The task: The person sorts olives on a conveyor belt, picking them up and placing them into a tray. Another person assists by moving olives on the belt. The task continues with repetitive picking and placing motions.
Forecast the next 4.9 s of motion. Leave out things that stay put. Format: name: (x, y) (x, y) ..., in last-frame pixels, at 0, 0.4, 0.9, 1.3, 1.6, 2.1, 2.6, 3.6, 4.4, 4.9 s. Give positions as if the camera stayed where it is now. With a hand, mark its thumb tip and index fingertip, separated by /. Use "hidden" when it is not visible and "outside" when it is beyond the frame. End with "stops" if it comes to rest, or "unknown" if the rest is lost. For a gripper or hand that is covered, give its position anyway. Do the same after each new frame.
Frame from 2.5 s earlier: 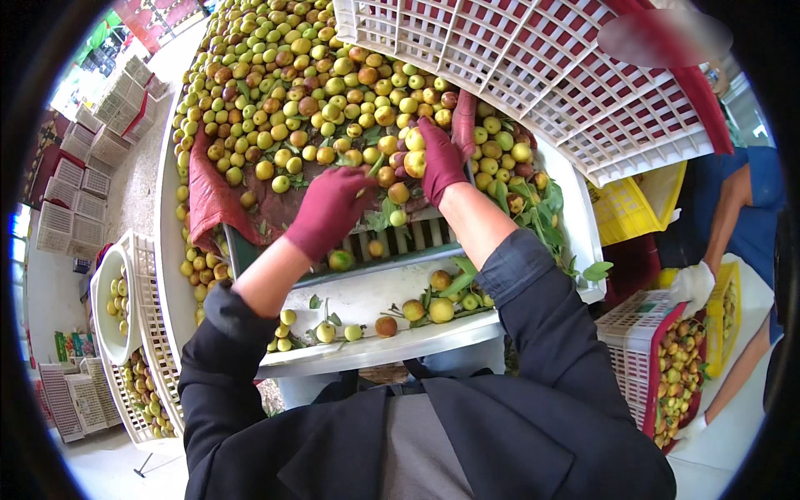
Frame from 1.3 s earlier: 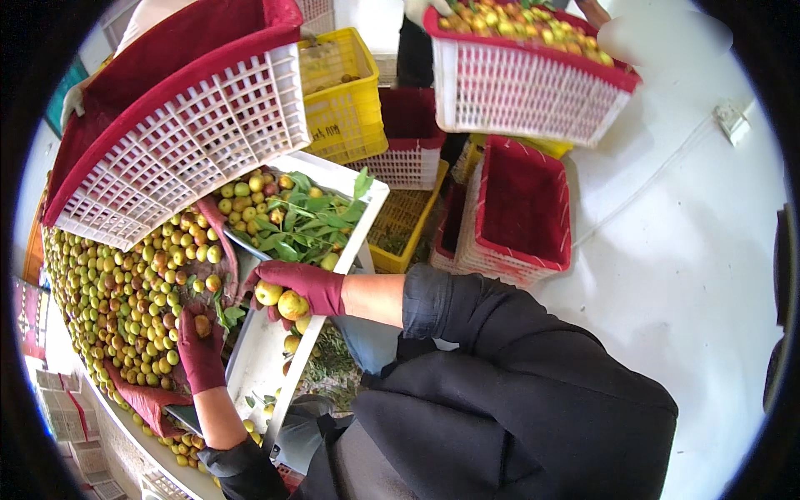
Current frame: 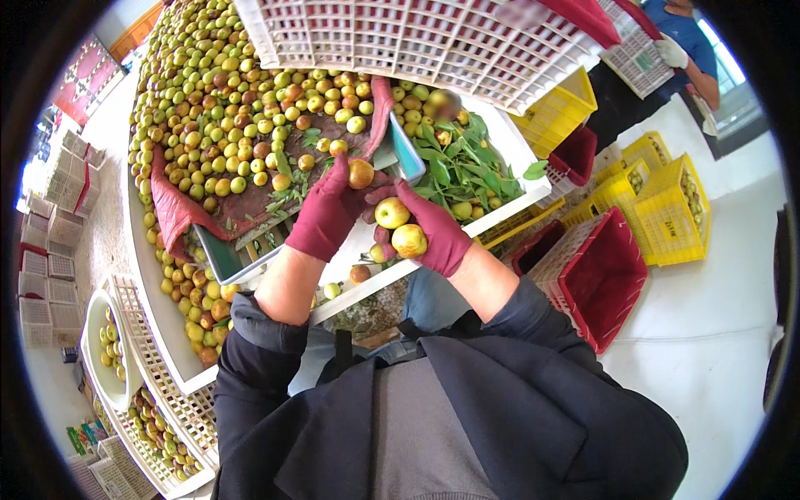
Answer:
pair of yellow-green fruits: (401, 227) (403, 227) (414, 212) (496, 153) (495, 168) (462, 181) (455, 182) (436, 180) (469, 167) (500, 148)
reddish-yellow fruit: (360, 172) (354, 170) (344, 163) (342, 169) (342, 170) (346, 172) (349, 172) (338, 174) stops
left hand: (338, 156)/(370, 166) (327, 153)/(365, 155) (346, 162)/(347, 147) (330, 157)/(347, 149) (328, 159)/(344, 152) (335, 163)/(348, 154) (337, 163)/(350, 154) (336, 174)/(340, 159) (337, 172)/(345, 158) (330, 166)/(345, 157)
right hand: (404, 179)/(371, 197) (409, 180)/(375, 197) (429, 173)/(391, 180) (520, 129)/(492, 121) (514, 143)/(489, 137) (480, 154)/(456, 152) (472, 153)/(448, 151) (456, 149)/(431, 150) (490, 136)/(462, 132) (524, 122)/(498, 115)

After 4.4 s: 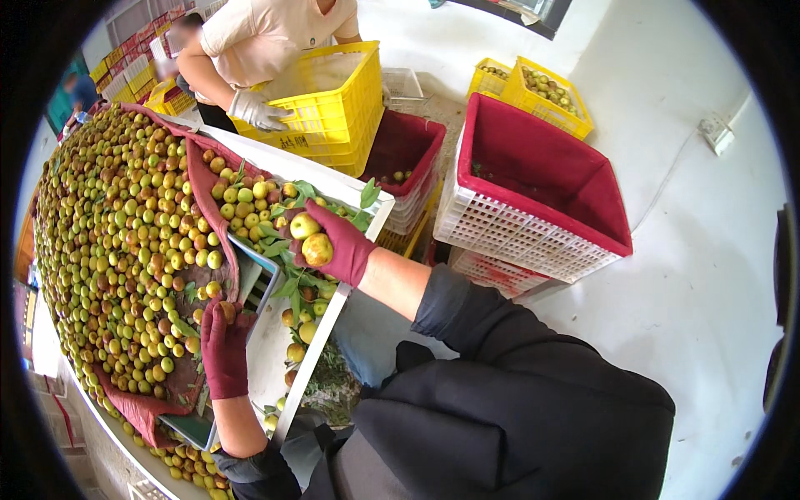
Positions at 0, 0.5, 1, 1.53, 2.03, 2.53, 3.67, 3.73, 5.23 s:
pair of yellow-green fruits: (311, 239) (328, 201) (284, 143) hidden hidden hidden hidden hidden hidden
reddish-yellow fruit: (228, 311) (226, 314) (229, 315) (256, 299) (461, 115) hidden hidden hidden hidden
left hand: (222, 313)/(221, 296) (213, 313)/(220, 296) (218, 313)/(218, 294) (247, 327)/(236, 274) (235, 303)/(234, 282) (228, 305)/(228, 287) (180, 365)/(160, 355) (184, 365)/(164, 354) (182, 346)/(169, 321)
right hand: (311, 200)/(288, 214) (333, 164)/(310, 174) (278, 125)/(270, 128) (259, 326)/(233, 299) (444, 127)/(448, 111) (416, 116)/(409, 99) (196, 345)/(176, 335) (189, 352)/(171, 344) (177, 220)/(183, 214)

